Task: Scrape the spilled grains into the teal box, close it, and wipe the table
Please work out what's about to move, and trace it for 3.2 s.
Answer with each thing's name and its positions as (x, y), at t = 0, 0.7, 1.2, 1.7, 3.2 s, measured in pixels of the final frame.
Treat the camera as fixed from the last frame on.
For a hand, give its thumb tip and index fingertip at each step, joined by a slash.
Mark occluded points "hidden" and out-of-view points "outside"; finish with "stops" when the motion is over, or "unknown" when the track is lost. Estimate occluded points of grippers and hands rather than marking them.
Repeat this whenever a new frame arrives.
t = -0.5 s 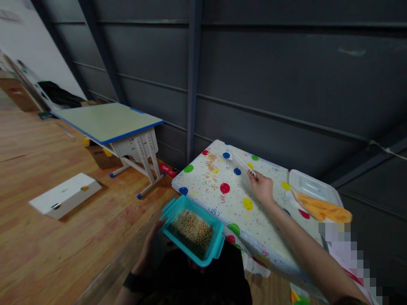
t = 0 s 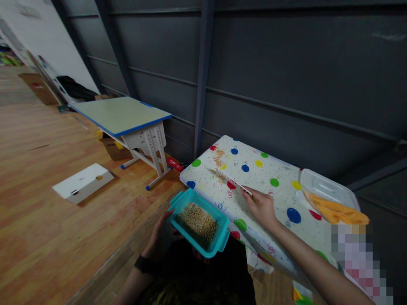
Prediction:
teal plastic box of grains: (199, 223) (200, 222) (197, 221) (193, 217) (195, 219)
white slotted plastic scraper: (229, 180) (217, 206) (225, 171) (213, 184) (222, 194)
left hand: (175, 210)/(182, 210) (173, 211)/(180, 210) (173, 209)/(178, 209) (167, 206)/(175, 204) (171, 210)/(177, 208)
right hand: (244, 191)/(239, 188) (232, 218)/(223, 210) (237, 179)/(234, 175) (227, 192)/(222, 188) (240, 206)/(231, 201)

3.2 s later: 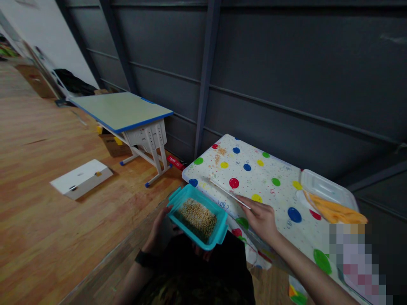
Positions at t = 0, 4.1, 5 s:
teal plastic box of grains: (198, 217) (204, 226) (205, 225)
white slotted plastic scraper: (226, 192) (255, 170) (238, 202)
left hand: (174, 207)/(179, 205) (181, 216)/(186, 210) (182, 215)/(185, 213)
right hand: (244, 204)/(235, 200) (266, 172)/(269, 166) (249, 206)/(256, 198)

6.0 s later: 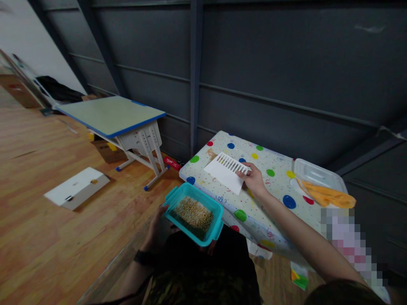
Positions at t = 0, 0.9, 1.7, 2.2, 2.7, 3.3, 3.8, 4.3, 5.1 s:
white slotted plastic scraper: (227, 172) (251, 155) (234, 176) (221, 188) (234, 155) (231, 174) (224, 181) (236, 168) (226, 152)
right hand: (236, 171)/(240, 165) (258, 155)/(263, 151) (242, 175)/(245, 169) (235, 186)/(237, 177) (242, 154)/(246, 151) (239, 172)/(243, 167) (238, 179)/(241, 171) (244, 168)/(249, 164) (236, 153)/(240, 147)

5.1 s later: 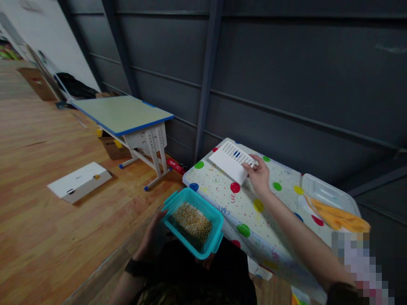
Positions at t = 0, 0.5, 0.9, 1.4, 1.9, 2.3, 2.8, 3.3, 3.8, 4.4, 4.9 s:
teal plastic box of grains: (193, 223) (191, 222) (190, 222) (190, 222) (198, 230) (206, 231) (206, 230) (191, 218) (193, 217) (193, 218) (187, 215)
white slotted plastic scraper: (233, 161) (226, 155) (223, 170) (216, 165) (260, 177) (255, 200) (233, 198) (235, 170) (229, 187) (224, 184) (225, 170)
left hand: (168, 212)/(175, 209) (162, 214)/(166, 212) (165, 211)/(170, 209) (164, 212)/(169, 211) (173, 216)/(180, 212) (181, 217)/(186, 214) (180, 215)/(185, 215) (165, 209)/(169, 210) (167, 207)/(175, 206) (167, 207)/(175, 205) (162, 205)/(169, 205)
right hand: (244, 163)/(247, 157) (233, 158)/(231, 154) (236, 175)/(230, 171) (227, 167)/(223, 165) (269, 182)/(277, 179) (264, 205)/(269, 196) (247, 202)/(249, 190) (243, 172)/(245, 164) (239, 187)/(239, 177) (236, 191)/(237, 179) (234, 170)/(235, 163)

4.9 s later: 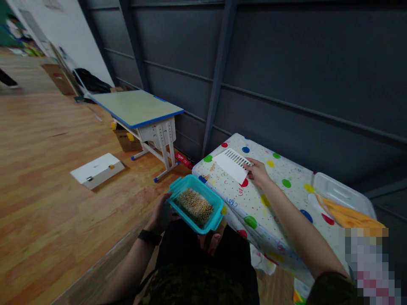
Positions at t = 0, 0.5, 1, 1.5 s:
white slotted plastic scraper: (233, 164) (223, 179) (225, 173) (220, 181)
right hand: (243, 165)/(243, 158) (235, 178)/(235, 169) (238, 174)/(240, 165) (232, 178)/(233, 170)

